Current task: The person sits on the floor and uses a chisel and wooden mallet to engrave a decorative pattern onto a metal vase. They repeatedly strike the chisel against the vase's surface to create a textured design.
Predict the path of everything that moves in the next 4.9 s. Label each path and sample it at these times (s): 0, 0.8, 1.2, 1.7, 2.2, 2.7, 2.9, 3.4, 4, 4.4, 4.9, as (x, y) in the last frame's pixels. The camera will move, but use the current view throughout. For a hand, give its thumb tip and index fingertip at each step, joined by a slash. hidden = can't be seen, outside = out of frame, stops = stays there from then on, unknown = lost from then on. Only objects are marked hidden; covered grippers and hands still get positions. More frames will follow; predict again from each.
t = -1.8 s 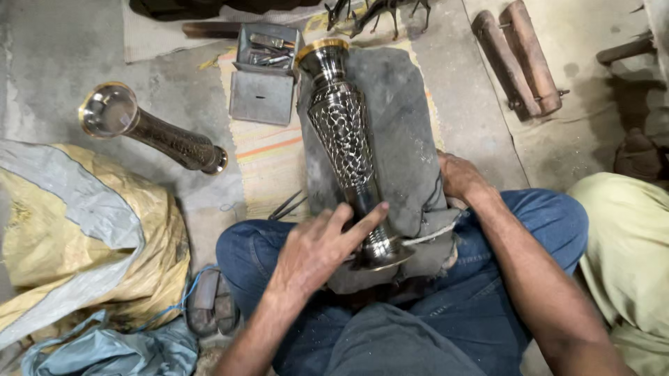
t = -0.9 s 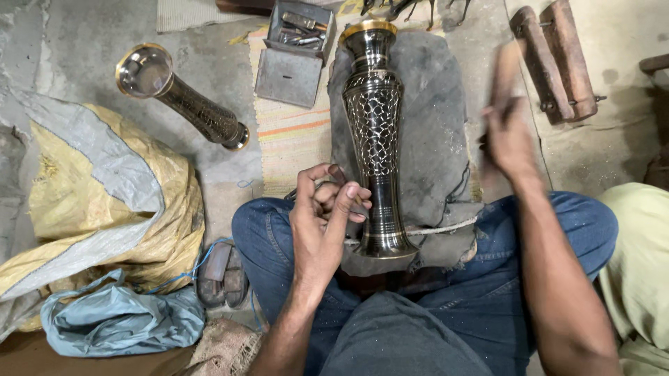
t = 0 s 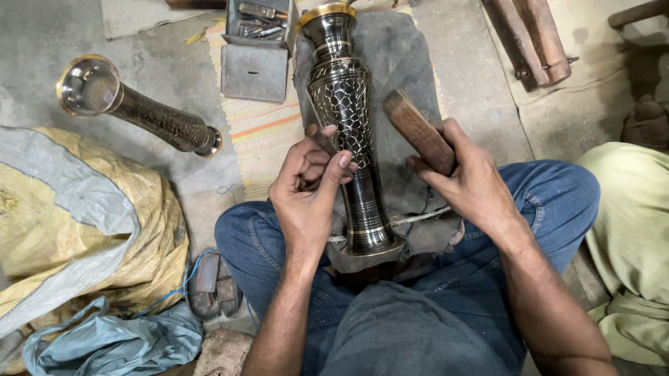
small chisel with dark handle: (327, 144) hidden hidden hidden (451, 166) stops
wooden stick mallet: (429, 139) (484, 171) (469, 203) (434, 135) (490, 257) (454, 295) stops
metal divider compass: hidden (293, 181) (293, 180) (305, 195) (328, 191) (339, 192) (340, 178) (345, 167) hidden hidden hidden
left hand: (342, 160)/(328, 137) (286, 177)/(282, 169) (293, 164)/(277, 132) (318, 192)/(310, 167) (350, 199)/(333, 170) (349, 205)/(352, 161) (360, 184)/(359, 163) (364, 175)/(360, 154) (359, 171)/(368, 158) (398, 183)/(397, 183) (385, 194)/(381, 197)
right hand: (419, 170)/(434, 139) (442, 192)/(444, 182) (463, 230)/(462, 194) (430, 166)/(450, 138) (489, 279)/(500, 258) (371, 193)/(364, 164) (376, 174)/(372, 163) (376, 171)/(374, 160) (389, 162)/(372, 148) (383, 161)/(368, 143) (394, 150)/(368, 138)

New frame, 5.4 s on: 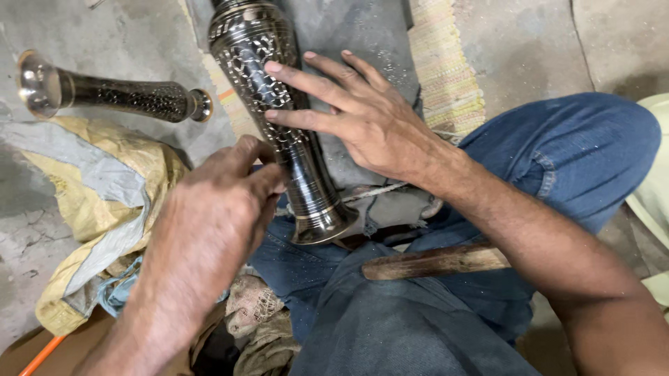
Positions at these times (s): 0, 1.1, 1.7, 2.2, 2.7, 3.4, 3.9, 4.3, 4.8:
engraved black metal vase with gold rim: (274, 104) (270, 99) (270, 97) (256, 110) stops
left hand: (263, 198)/(273, 179) (254, 187)/(261, 169) (264, 184)/(279, 148) (245, 165)/(270, 153) (245, 217)/(233, 189) (241, 215)/(238, 195) (250, 210)/(247, 191) (261, 204)/(261, 196) (257, 207)/(262, 192)
right hand: (333, 112)/(276, 121) (331, 119)/(272, 117) (327, 124)/(274, 116) (316, 185)/(286, 149) (338, 242)/(339, 206) (281, 210)/(281, 107) (283, 209)/(286, 105) (288, 208)/(285, 102) (282, 211)/(282, 104)

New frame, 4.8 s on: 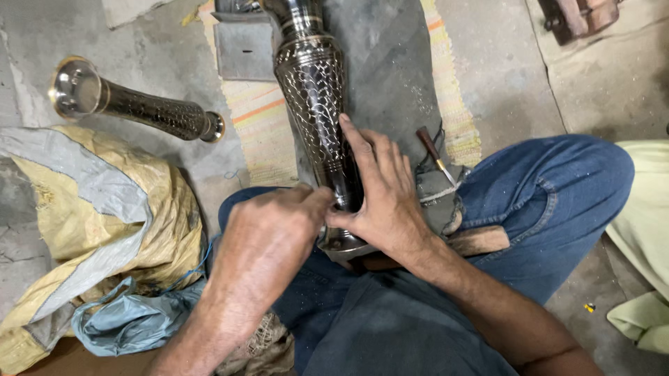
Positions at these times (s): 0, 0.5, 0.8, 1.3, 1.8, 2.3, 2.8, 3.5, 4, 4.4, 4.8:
metal divider compass: hidden hidden (296, 201) (299, 203) (303, 205) (304, 204) (305, 206) (311, 205) (317, 217) (255, 207) (270, 208)
left hand: (312, 211)/(317, 197) (316, 215)/(319, 199) (308, 197)/(301, 183) (318, 205)/(313, 190) (317, 205)/(305, 183) (322, 203)/(310, 187) (323, 205)/(308, 183) (322, 204)/(309, 186) (328, 214)/(311, 207) (283, 199)/(259, 186) (291, 207)/(275, 181)
right hand: (323, 221)/(347, 118) (320, 221)/(351, 118) (325, 219)/(351, 128) (365, 235)/(362, 225) (379, 230)/(379, 220) (380, 229)/(380, 220) (378, 231)/(379, 221) (377, 231)/(378, 220) (375, 229)/(376, 221) (379, 233)/(378, 222) (380, 233)/(376, 220)

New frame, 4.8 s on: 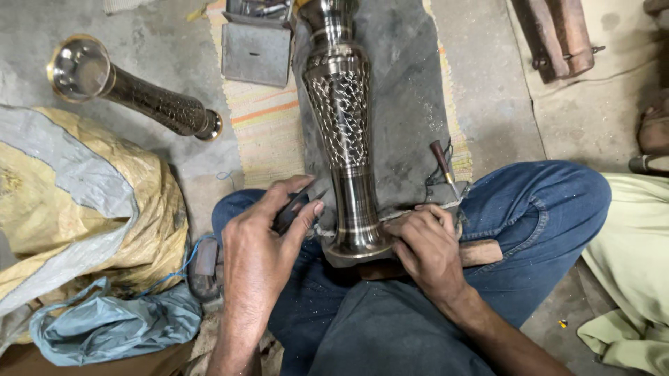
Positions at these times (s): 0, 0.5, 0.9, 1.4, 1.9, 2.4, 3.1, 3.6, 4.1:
engraved black metal vase with gold rim: (343, 125) (341, 132) (337, 125) (337, 127) (332, 127) (329, 123) (328, 123) (332, 121) (342, 127)
metal divider compass: (296, 207) (312, 196) (311, 187) hidden hidden hidden hidden hidden hidden
left hand: (317, 206)/(303, 180) (333, 202)/(330, 178) (325, 191)/(323, 169) (328, 198)/(340, 179) (345, 207)/(356, 190) (336, 198)/(353, 182) (331, 204)/(347, 187) (346, 203)/(346, 188) (332, 212)/(340, 191)
right hand: (390, 241)/(388, 227) (340, 200)/(386, 118) (338, 185)/(378, 114) (339, 198)/(378, 121) (349, 192)/(388, 124) (346, 192)/(390, 125) (343, 202)/(381, 129) (349, 218)/(387, 124) (359, 257)/(381, 179)

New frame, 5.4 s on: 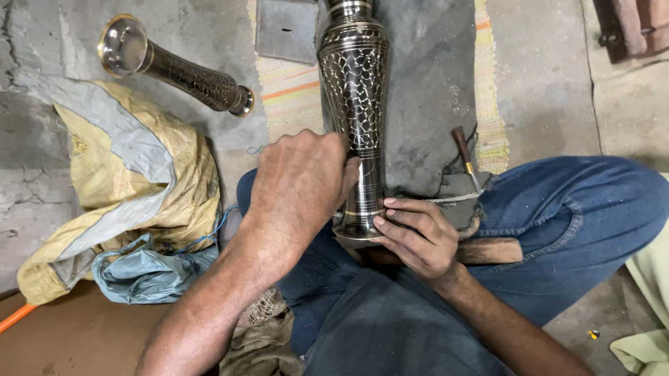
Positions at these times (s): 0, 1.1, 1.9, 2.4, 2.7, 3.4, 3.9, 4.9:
small chisel with dark handle: (465, 158) (465, 158) (357, 171) (297, 179) (331, 136) (334, 130) (338, 133) (389, 118)
wooden stick mallet: (465, 252) (465, 252) (465, 252) (465, 252) (447, 262) (446, 96) (422, 52) (495, 62)
left hand: (356, 161)/(327, 165) (346, 171)/(318, 163) (288, 142)/(288, 141) (294, 174)/(294, 155) (322, 149)/(320, 122) (345, 147)/(324, 120) (351, 144)/(327, 131) (385, 147)/(380, 106)
right hand: (374, 236)/(377, 220) (369, 241)/(374, 225) (415, 195)/(422, 183) (366, 289)/(368, 268) (431, 277)/(423, 251) (439, 132)/(438, 71) (405, 65)/(398, 31) (457, 108)/(467, 90)

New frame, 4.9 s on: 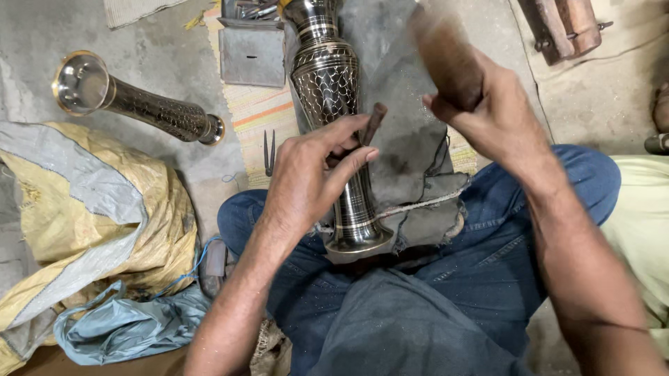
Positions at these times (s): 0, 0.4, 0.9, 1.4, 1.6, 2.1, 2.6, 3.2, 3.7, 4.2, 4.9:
small chisel with dark handle: (369, 129) (386, 141) (393, 162) (336, 111) (321, 128) (325, 132) (318, 139) (314, 149) (366, 143) (370, 148) (351, 140)
wooden stick mallet: (455, 71) (491, 120) (471, 151) (488, 123) (447, 87) (396, 57) (373, 49) (373, 61) (458, 115) (453, 114) (449, 87)
left hand: (376, 154)/(366, 116) (383, 164)/(388, 128) (385, 182)/(398, 152) (347, 143)/(343, 107) (333, 151)/(315, 114) (330, 150)/(313, 121) (327, 155)/(310, 128) (327, 161)/(305, 144) (359, 168)/(360, 127) (357, 174)/(359, 135) (335, 168)/(338, 132)
right hand: (434, 113)/(441, 96) (442, 130)/(466, 124) (456, 132)/(468, 131) (450, 124)/(478, 117) (420, 108)/(438, 78) (386, 72)/(383, 39) (375, 75)/(360, 49) (371, 87)/(371, 54) (440, 120)/(450, 106) (435, 130)/(448, 115) (416, 103)/(432, 82)

